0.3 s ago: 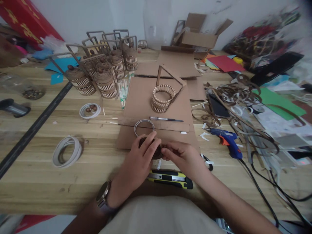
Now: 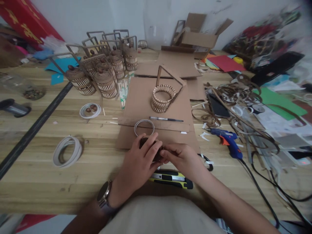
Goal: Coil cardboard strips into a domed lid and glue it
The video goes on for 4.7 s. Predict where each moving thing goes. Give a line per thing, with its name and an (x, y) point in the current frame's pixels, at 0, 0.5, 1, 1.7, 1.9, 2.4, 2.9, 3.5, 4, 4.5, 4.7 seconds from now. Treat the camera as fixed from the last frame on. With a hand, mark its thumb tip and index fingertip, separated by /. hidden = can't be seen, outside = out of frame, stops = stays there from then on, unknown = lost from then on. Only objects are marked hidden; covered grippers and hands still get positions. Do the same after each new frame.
coiled brown cardboard lid: (154, 150) (153, 149) (152, 148) (202, 85) (175, 82) (165, 89) (179, 79) (162, 145) (150, 150) (146, 155) (150, 164)
left hand: (161, 158)/(161, 143) (158, 154)/(153, 132) (153, 151)/(155, 135) (153, 149)/(155, 136) (151, 149)/(153, 137) (152, 150)/(155, 139) (153, 150)/(156, 141) (165, 162)/(155, 132) (152, 154)/(151, 135) (149, 164)/(151, 143) (153, 179)/(158, 150)
right hand: (161, 151)/(162, 161) (158, 151)/(167, 165) (157, 150)/(159, 151) (220, 73)/(213, 92) (181, 81)/(188, 86) (174, 90)/(179, 90) (186, 80)/(194, 84) (170, 143)/(173, 147) (159, 147)/(161, 150) (152, 136)/(149, 137) (160, 137)/(153, 131)

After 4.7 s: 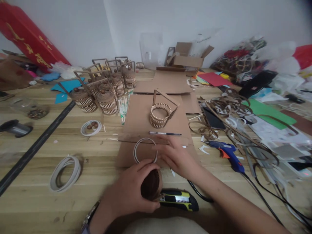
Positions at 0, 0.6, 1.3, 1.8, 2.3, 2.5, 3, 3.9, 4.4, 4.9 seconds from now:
coiled brown cardboard lid: (152, 184) (151, 181) (152, 181) (152, 199) (150, 171) (151, 171) (151, 172) (152, 173) (153, 175) (154, 178)
thin white tape roll: (145, 151) (148, 152) (147, 152) (156, 161) (148, 153) (147, 152) (147, 153) (148, 153) (149, 154) (150, 156)
left hand: (155, 201)/(159, 168) (155, 199)/(159, 166) (157, 199)/(158, 165) (158, 225)/(164, 176) (160, 188)/(155, 156) (161, 189)/(156, 157) (162, 189)/(156, 157) (165, 194)/(157, 157) (167, 198)/(158, 159) (167, 199)/(160, 162)
right hand: (160, 153)/(152, 148) (169, 147)/(166, 139) (164, 148)/(159, 148) (175, 142)/(174, 145) (168, 164)/(167, 162) (164, 171)/(164, 168) (161, 174)/(162, 172) (161, 174)/(161, 173) (160, 175)/(161, 176) (161, 179)/(160, 174)

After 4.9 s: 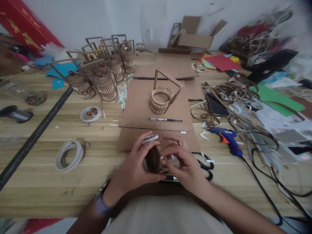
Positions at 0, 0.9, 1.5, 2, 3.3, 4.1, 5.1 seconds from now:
coiled brown cardboard lid: (154, 159) (155, 162) (152, 153) (152, 152) (154, 156) stops
left hand: (166, 177)/(160, 145) (165, 176)/(161, 146) (153, 159)/(153, 139) (152, 157)/(152, 137) (153, 160)/(155, 142) (154, 159)/(154, 142) (151, 158)/(153, 142)
right hand: (161, 160)/(160, 155) (161, 169)/(162, 161) (163, 160)/(160, 162) (162, 157)/(159, 159) (166, 159)/(162, 164) (165, 159)/(161, 163) (163, 159)/(162, 162)

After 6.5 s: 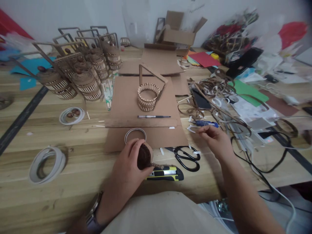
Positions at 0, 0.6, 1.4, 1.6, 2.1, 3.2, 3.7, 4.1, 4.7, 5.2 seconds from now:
blue hot glue gun: (209, 125) (209, 125) (209, 125) (209, 125) (209, 125) (219, 127) (199, 139) (176, 140) (171, 148) (176, 151)
left hand: (144, 161)/(144, 141) (144, 163)/(145, 141) (151, 163)/(148, 142) (152, 166)/(150, 143) (161, 171)/(151, 143) (153, 164)/(149, 141) (150, 163)/(145, 138) (153, 163)/(146, 135) (157, 169)/(147, 135) (152, 162)/(145, 135)
right hand: (199, 131)/(198, 132) (202, 127)/(197, 128) (160, 161)/(158, 164) (161, 158)/(158, 163) (162, 160)/(159, 163) (219, 137)/(222, 136) (194, 149)/(188, 151) (160, 156)/(163, 149) (154, 160)/(157, 152) (161, 162)/(161, 161)

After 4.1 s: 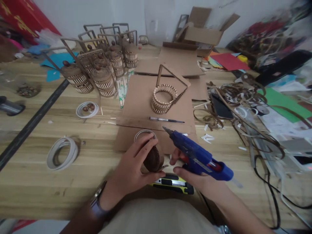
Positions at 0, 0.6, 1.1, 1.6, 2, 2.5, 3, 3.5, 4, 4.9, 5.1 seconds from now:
coiled brown cardboard lid: (153, 158) (156, 161) (153, 158) (152, 160) (154, 164) (155, 165) (155, 170) (154, 172) (154, 174) stops
blue hot glue gun: (197, 155) (192, 165) (199, 169) (213, 170) (208, 177) (208, 182) (212, 191) (216, 201) (218, 206) (221, 211) (221, 212)
left hand: (164, 172)/(159, 141) (168, 180)/(161, 141) (162, 170)/(159, 141) (160, 171)/(159, 143) (163, 178)/(160, 145) (165, 182)/(162, 147) (167, 193)/(164, 151) (169, 201)/(165, 151) (168, 197)/(166, 153) stops
right hand: (173, 166)/(176, 159) (165, 169)/(170, 161) (173, 173)/(175, 172) (205, 182)/(195, 177) (199, 195)/(190, 164) (205, 203)/(197, 195) unknown

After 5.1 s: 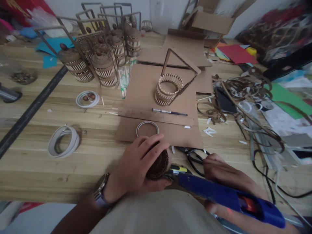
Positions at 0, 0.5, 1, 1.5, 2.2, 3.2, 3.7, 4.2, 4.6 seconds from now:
coiled brown cardboard lid: (158, 163) (157, 162) (152, 154) (154, 155) (154, 157) stops
blue hot glue gun: (227, 198) (222, 193) (208, 142) (196, 138) (206, 148) (206, 162) (205, 169) (209, 174) (211, 177)
left hand: (172, 183)/(171, 142) (171, 180)/(169, 142) (162, 166)/(162, 137) (165, 169)/(164, 139) (171, 190)/(164, 137) (170, 184)/(165, 139) (169, 179)/(165, 140) stops
right hand: (210, 213)/(214, 197) (209, 210)/(211, 196) (206, 153)/(193, 146) (194, 150)/(182, 144) (201, 156)/(192, 158) unknown

